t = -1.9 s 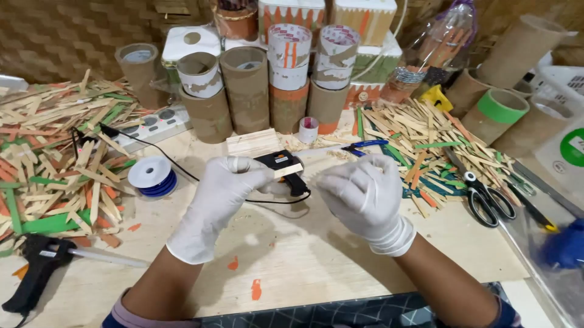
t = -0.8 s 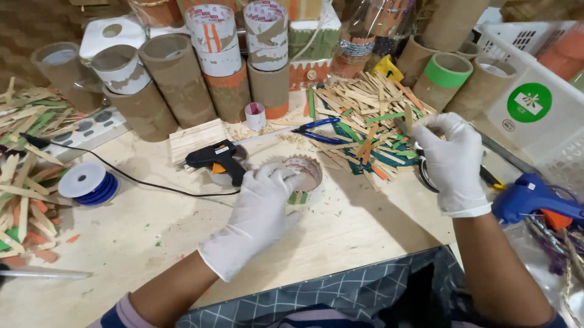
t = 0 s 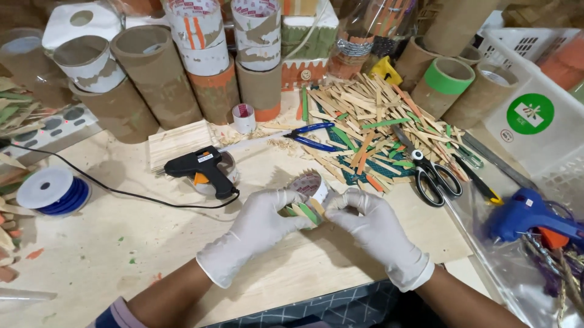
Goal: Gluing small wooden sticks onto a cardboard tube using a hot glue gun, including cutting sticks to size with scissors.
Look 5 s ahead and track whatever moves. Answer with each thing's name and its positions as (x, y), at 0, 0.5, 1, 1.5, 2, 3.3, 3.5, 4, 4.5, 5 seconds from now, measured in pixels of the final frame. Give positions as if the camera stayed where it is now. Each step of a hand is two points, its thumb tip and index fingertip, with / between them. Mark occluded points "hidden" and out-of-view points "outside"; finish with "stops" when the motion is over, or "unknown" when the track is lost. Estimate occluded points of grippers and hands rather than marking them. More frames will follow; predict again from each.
short cardboard tube with glued sticks: (307, 196) (309, 197) (307, 197) (310, 195) (309, 195) (308, 197) (309, 194) (310, 194) (313, 194) (304, 179)
short plain wooden stick: (316, 207) (308, 227) (315, 212) (319, 204) (319, 203) (315, 203) (311, 201) (312, 203) (314, 200) hidden
left hand: (315, 227)/(310, 208) (299, 228)/(305, 216) (315, 229)/(317, 220) (320, 220)/(317, 203) (325, 219)/(320, 202) (319, 208)/(316, 219) (313, 206)/(309, 203) (313, 208)/(309, 207) (315, 204)/(315, 206) (294, 203)/(293, 195)
right hand: (322, 214)/(323, 209) (318, 233)/(321, 234) (326, 218)/(326, 221) (321, 213)/(324, 213) (317, 211)/(321, 211) (323, 214)/(335, 222) (323, 213)/(332, 211) (325, 218)/(347, 211) (327, 212)/(344, 208) (376, 173)/(380, 175)

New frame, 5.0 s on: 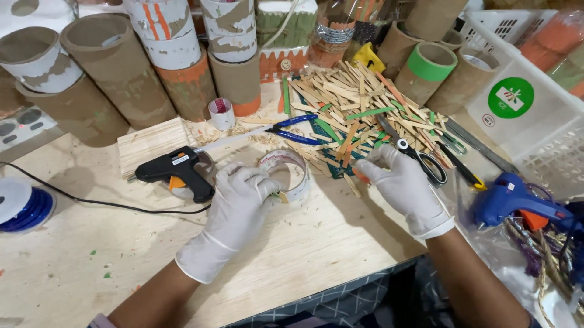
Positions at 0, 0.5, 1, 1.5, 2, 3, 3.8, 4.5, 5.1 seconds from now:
short cardboard tube with glued sticks: (285, 176) (278, 167) (262, 165) stops
short plain wooden stick: (351, 185) (351, 185) (302, 160) (235, 126) (196, 123) (126, 94) (107, 117) (123, 136) (126, 139)
black hot glue gun with orange trigger: (175, 169) (175, 169) (175, 169) (175, 169) (175, 169) (169, 165) (211, 121) (210, 137) (208, 138)
left hand: (275, 201)/(274, 193) (264, 185)/(269, 162) (218, 154)/(217, 135) (199, 140)/(201, 123) (180, 135)/(185, 127) (101, 115)/(109, 111) (81, 129)/(94, 128) (92, 150)/(106, 146) (98, 149)/(113, 147)
right hand: (358, 165)/(363, 167) (351, 192)/(362, 185) (360, 179)/(366, 175) (262, 127)/(251, 117) (212, 123)/(211, 104) (188, 182)/(207, 154) (207, 156)/(209, 156) (206, 163)/(218, 170) (202, 165)/(212, 170)

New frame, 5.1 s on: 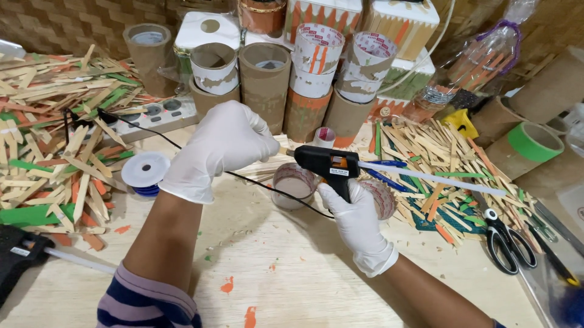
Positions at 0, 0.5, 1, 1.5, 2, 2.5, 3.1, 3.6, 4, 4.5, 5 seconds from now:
short cardboard tube with glued sticks: (381, 199) (381, 199) (381, 199) (381, 199) (381, 199) (381, 199) (384, 203) (387, 206) (386, 199) (413, 218) (413, 218)
short plain wooden stick: (284, 150) (284, 151) (284, 151) (282, 152) (250, 129) (280, 151) (324, 178) (468, 180) (430, 212) (408, 231) (409, 233)
black hot glue gun with orange trigger: (328, 164) (329, 164) (328, 164) (323, 168) (294, 185) (292, 182) (296, 184) stops
left hand: (264, 153)/(270, 154) (264, 154)/(271, 154) (263, 155)/(270, 154) (261, 158)/(268, 155) (226, 132)/(226, 141) (253, 147)/(251, 159) (300, 176)/(303, 176) (385, 229)/(379, 207) (390, 222)/(382, 210) (414, 236)/(420, 234) (423, 241)/(421, 238)
right hand: (316, 185)/(324, 193) (314, 186)/(322, 192) (316, 183)/(323, 188) (309, 185)/(316, 186) (298, 202)/(305, 191) (298, 201)/(323, 195) (342, 188)/(341, 186) (475, 195)/(477, 195) (439, 227)/(436, 223) (415, 242)/(411, 243) (417, 245)/(415, 248)

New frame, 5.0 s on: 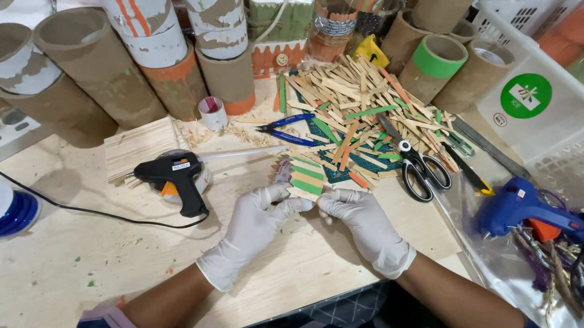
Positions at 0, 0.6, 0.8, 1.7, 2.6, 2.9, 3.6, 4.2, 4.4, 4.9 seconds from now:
short cardboard tube with glued sticks: (301, 179) (300, 181) (300, 181) (300, 186) (300, 187) (307, 183) (268, 166) (262, 162) (264, 158) (261, 169)
short plain wooden stick: (303, 194) (303, 199) (302, 200) (301, 202) (299, 206) (312, 193) hidden hidden hidden hidden
left hand: (312, 201)/(312, 198) (317, 207)/(312, 199) (317, 208)/(312, 200) (303, 206)/(307, 201) (304, 211)/(307, 205) (294, 197)/(292, 186) (284, 195)/(285, 192) (275, 200)/(272, 182) (282, 196)/(297, 173) (320, 247)/(335, 228)
right hand: (317, 203)/(316, 207) (317, 204)/(320, 208) (317, 204)/(321, 209) (319, 207)/(323, 198) (318, 211)/(328, 204) (328, 199)/(334, 193) (330, 194)/(331, 208) (312, 219)/(318, 232) (314, 214)/(318, 230) (367, 143)/(365, 137)

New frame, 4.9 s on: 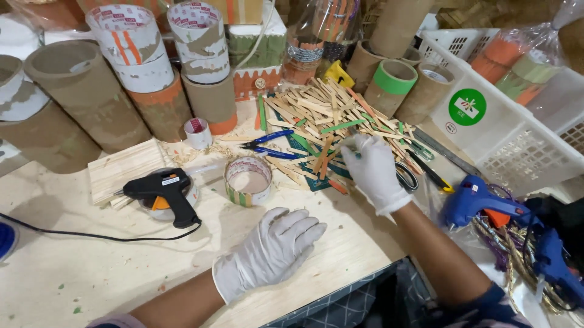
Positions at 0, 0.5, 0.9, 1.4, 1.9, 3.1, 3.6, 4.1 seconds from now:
long green wooden stick: hidden hidden (315, 212) (295, 215) (292, 210) (312, 222) (301, 222) (289, 228)
black and white scissors: (404, 175) (404, 175) (404, 175) (404, 175) (381, 162) (360, 175) (362, 193) (362, 162)
left hand: (310, 246)/(322, 227) (301, 243)/(312, 223) (284, 226)/(291, 220) (298, 224)/(299, 217) (292, 210)/(293, 206) (286, 200)/(302, 214) (304, 227)/(313, 221) (289, 226)/(304, 229)
right hand: (343, 151)/(341, 146) (346, 123)/(347, 128) (326, 209)/(314, 205) (335, 184)/(339, 169) (383, 187)/(399, 175) (329, 210)/(341, 195) (324, 217)/(332, 209) (368, 174)/(380, 165)

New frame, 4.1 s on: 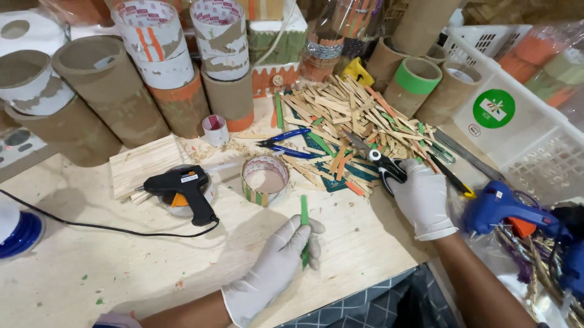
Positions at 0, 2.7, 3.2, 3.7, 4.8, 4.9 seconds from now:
long green wooden stick: (305, 230) hidden hidden (315, 248) (441, 151) (442, 140)
black and yellow utility knife: (451, 176) (451, 176) (451, 176) (457, 175) (483, 184) (476, 184)
right hand: (386, 175)/(399, 167) (377, 256)/(417, 219) (440, 211)/(461, 194) (458, 186)/(471, 189) (463, 205)/(460, 194) (460, 204)/(453, 191)

